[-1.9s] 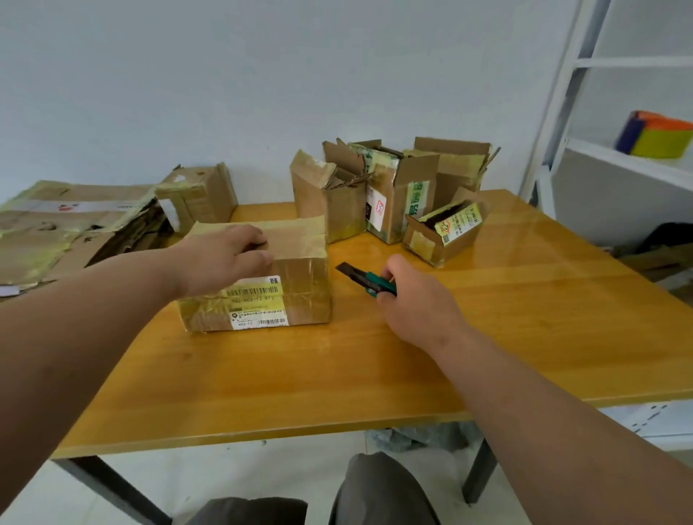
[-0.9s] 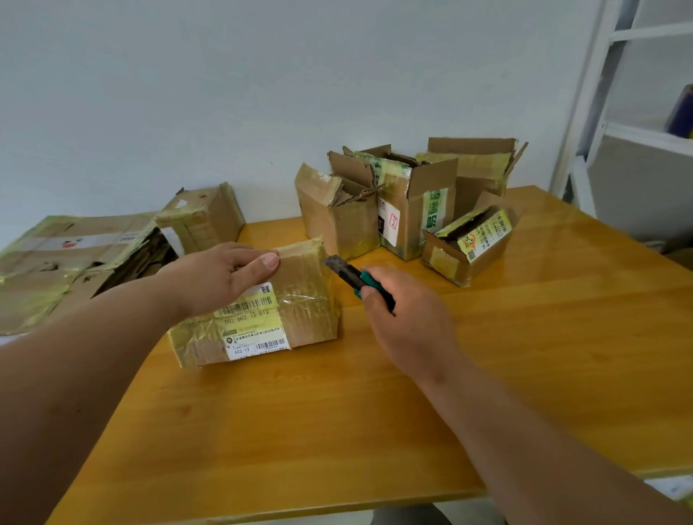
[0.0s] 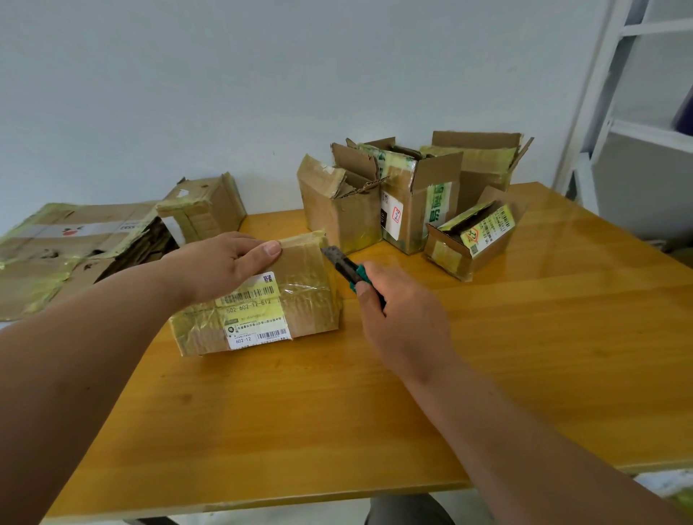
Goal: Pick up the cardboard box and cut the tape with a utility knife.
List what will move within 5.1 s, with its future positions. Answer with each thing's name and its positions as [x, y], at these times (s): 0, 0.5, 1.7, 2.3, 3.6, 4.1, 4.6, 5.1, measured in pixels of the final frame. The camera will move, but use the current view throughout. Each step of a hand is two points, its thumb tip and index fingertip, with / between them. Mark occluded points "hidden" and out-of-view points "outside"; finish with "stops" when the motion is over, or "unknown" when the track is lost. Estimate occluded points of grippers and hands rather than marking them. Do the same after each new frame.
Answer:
taped cardboard box with yellow-and-white barcode label: [257, 294] [256, 292] [252, 285] [257, 289] [270, 287] stops
green and black utility knife: [368, 287] [372, 292] [379, 317] [393, 313] [351, 325] [315, 338] [290, 378] [284, 386]
left hand: [279, 239]/[280, 247] [280, 229]/[274, 261] [272, 219]/[265, 246] [279, 245]/[268, 244] [274, 240]/[272, 242] [280, 242]/[276, 244] [267, 268]/[264, 241] [258, 268]/[265, 245]
right hand: [362, 279]/[362, 256] [366, 285]/[362, 272] [376, 314]/[371, 304] [373, 301]/[372, 280] [343, 289]/[357, 260] [317, 302]/[316, 284] [272, 334]/[270, 315] [265, 343]/[272, 310]

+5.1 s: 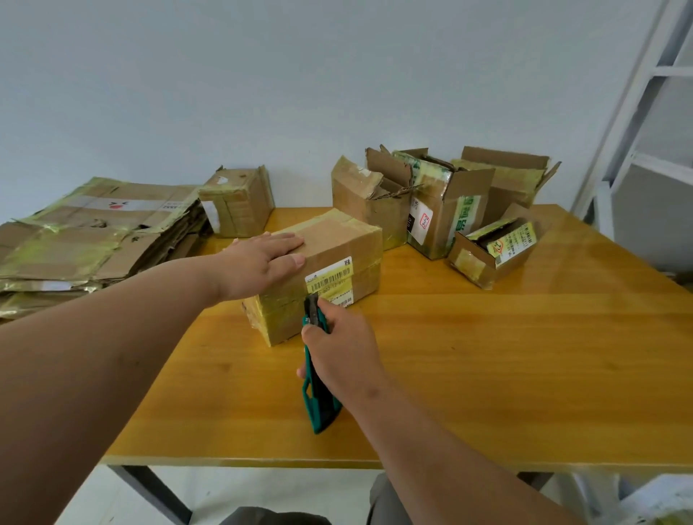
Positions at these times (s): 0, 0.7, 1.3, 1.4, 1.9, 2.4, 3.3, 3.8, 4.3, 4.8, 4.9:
taped cardboard box with yellow-and-white barcode label: [312, 273] [295, 270] [296, 266] [292, 254] [306, 262] [316, 261] [320, 248] [317, 250] [304, 244] [299, 261] [296, 264]
green and black utility knife: [317, 365] [326, 371] [333, 394] [323, 399] [380, 323] [382, 298] [373, 282] [366, 303] [359, 319] [406, 302] [403, 304]
left hand: [304, 255]/[307, 236] [271, 293]/[289, 242] [282, 278]/[288, 236] [288, 258]/[284, 229] [320, 263]/[312, 235] [329, 248]/[336, 227] [332, 209]/[337, 205] [334, 217]/[337, 212] [303, 202]/[308, 196] [301, 239]/[302, 238] [325, 251]/[293, 247]
right hand: [305, 323]/[310, 296] [307, 335]/[308, 300] [309, 372]/[290, 325] [307, 376]/[285, 330] [370, 310]/[365, 262] [369, 286]/[367, 243] [368, 275]/[368, 235] [368, 301]/[363, 263] [368, 326]/[354, 310] [406, 300]/[402, 295] [403, 301]/[400, 297]

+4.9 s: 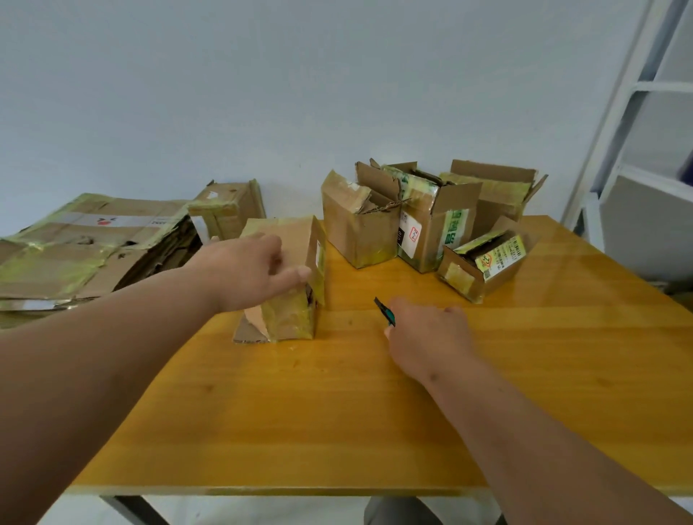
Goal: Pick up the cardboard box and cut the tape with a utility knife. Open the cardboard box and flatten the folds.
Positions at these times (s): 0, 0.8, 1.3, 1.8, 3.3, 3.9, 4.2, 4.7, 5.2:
taped cardboard box with yellow-and-white barcode label: [281, 281] [277, 278] [267, 280] [267, 276] [263, 307] [265, 309] [247, 312] [209, 317] [238, 343]
green and black utility knife: [392, 319] [429, 355] stops
left hand: [310, 268]/[280, 264] [259, 336]/[278, 262] [233, 234]/[239, 253] [261, 254]/[255, 255] [209, 260]/[228, 249] [219, 296]/[198, 264] [156, 321]/[184, 277] [130, 379]/[150, 344] [181, 341]/[180, 337]
right hand: [391, 318]/[388, 313] [337, 331]/[329, 321] [325, 327]/[318, 308] [267, 330]/[265, 302] [276, 305]/[346, 256] [336, 298]/[335, 261] [325, 285]/[318, 257] [288, 290]/[272, 257] [272, 359]/[290, 348]

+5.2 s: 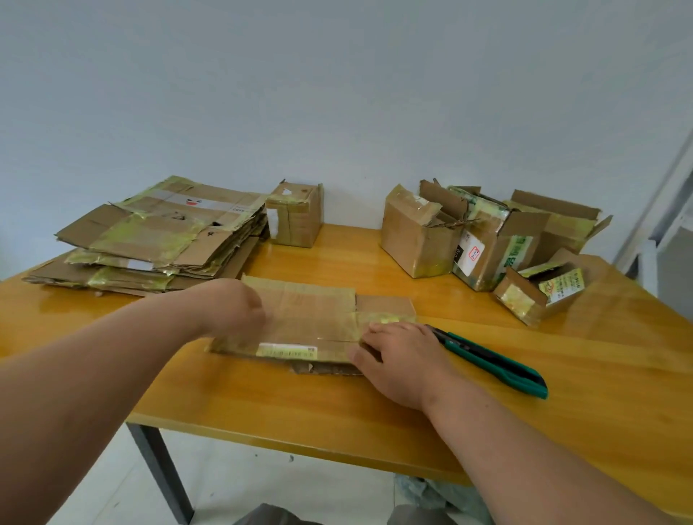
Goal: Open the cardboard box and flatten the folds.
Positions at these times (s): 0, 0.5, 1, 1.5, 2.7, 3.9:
taped cardboard box with yellow-and-white barcode label: [316, 325] [325, 332] [326, 332] [324, 334] [323, 338] [289, 244]
left hand: [272, 314]/[263, 312] [326, 348]/[316, 310] [329, 319]/[318, 290] [323, 331]/[306, 295] [262, 316]/[248, 291] [241, 246]/[191, 210]
right hand: [350, 343]/[357, 339] [364, 334]/[355, 317] [336, 323]/[343, 298] [337, 325]/[349, 297] [346, 348]/[361, 317] [330, 245]/[332, 258]

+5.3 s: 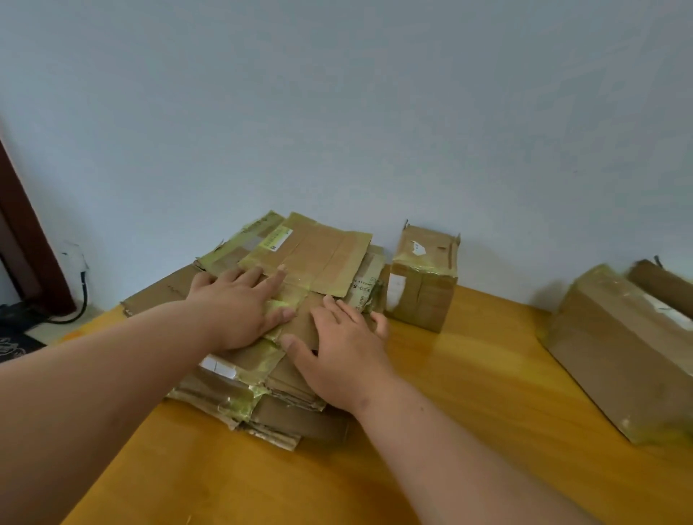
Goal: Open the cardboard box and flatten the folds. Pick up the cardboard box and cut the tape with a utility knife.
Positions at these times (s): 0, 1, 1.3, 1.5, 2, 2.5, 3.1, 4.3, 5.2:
taped cardboard box with yellow-and-white barcode label: [298, 284] [289, 266] stops
small taped cardboard box with white label: [422, 277] [469, 273] [504, 312] [526, 359] [584, 437] [574, 500] [570, 504] [626, 514] [573, 472]
left hand: [295, 307]/[286, 267] [458, 277]/[469, 257] [502, 309]/[514, 273] [571, 378]/[589, 334] [639, 517]/[600, 422] outside/[627, 461] outside/[631, 420] outside outside/[641, 459]
right hand: [290, 328]/[309, 305] [472, 318]/[481, 290] [531, 347]/[554, 332] [618, 383]/[607, 393] outside outside outside outside outside

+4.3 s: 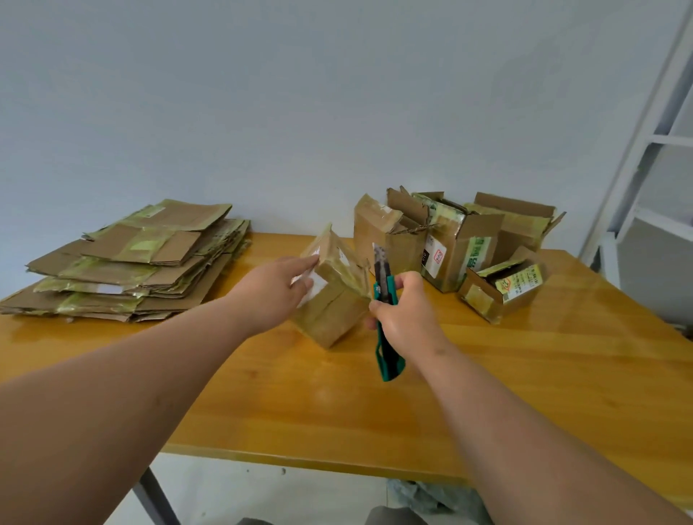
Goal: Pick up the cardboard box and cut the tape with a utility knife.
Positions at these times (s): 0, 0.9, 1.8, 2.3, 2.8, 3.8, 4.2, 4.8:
green and black utility knife: [387, 314] [392, 316] [363, 292] [373, 311] [375, 327] [378, 305] [373, 302] [375, 322]
left hand: [312, 272]/[320, 248] [334, 282]/[335, 265] [315, 254]/[322, 256] [322, 263]/[322, 261] stops
right hand: [374, 297]/[386, 281] [383, 315]/[381, 311] [357, 288]/[358, 266] [367, 306]/[366, 283] [373, 321]/[365, 311] [371, 300]/[371, 278] [366, 298]/[366, 275] [371, 318]/[366, 306]

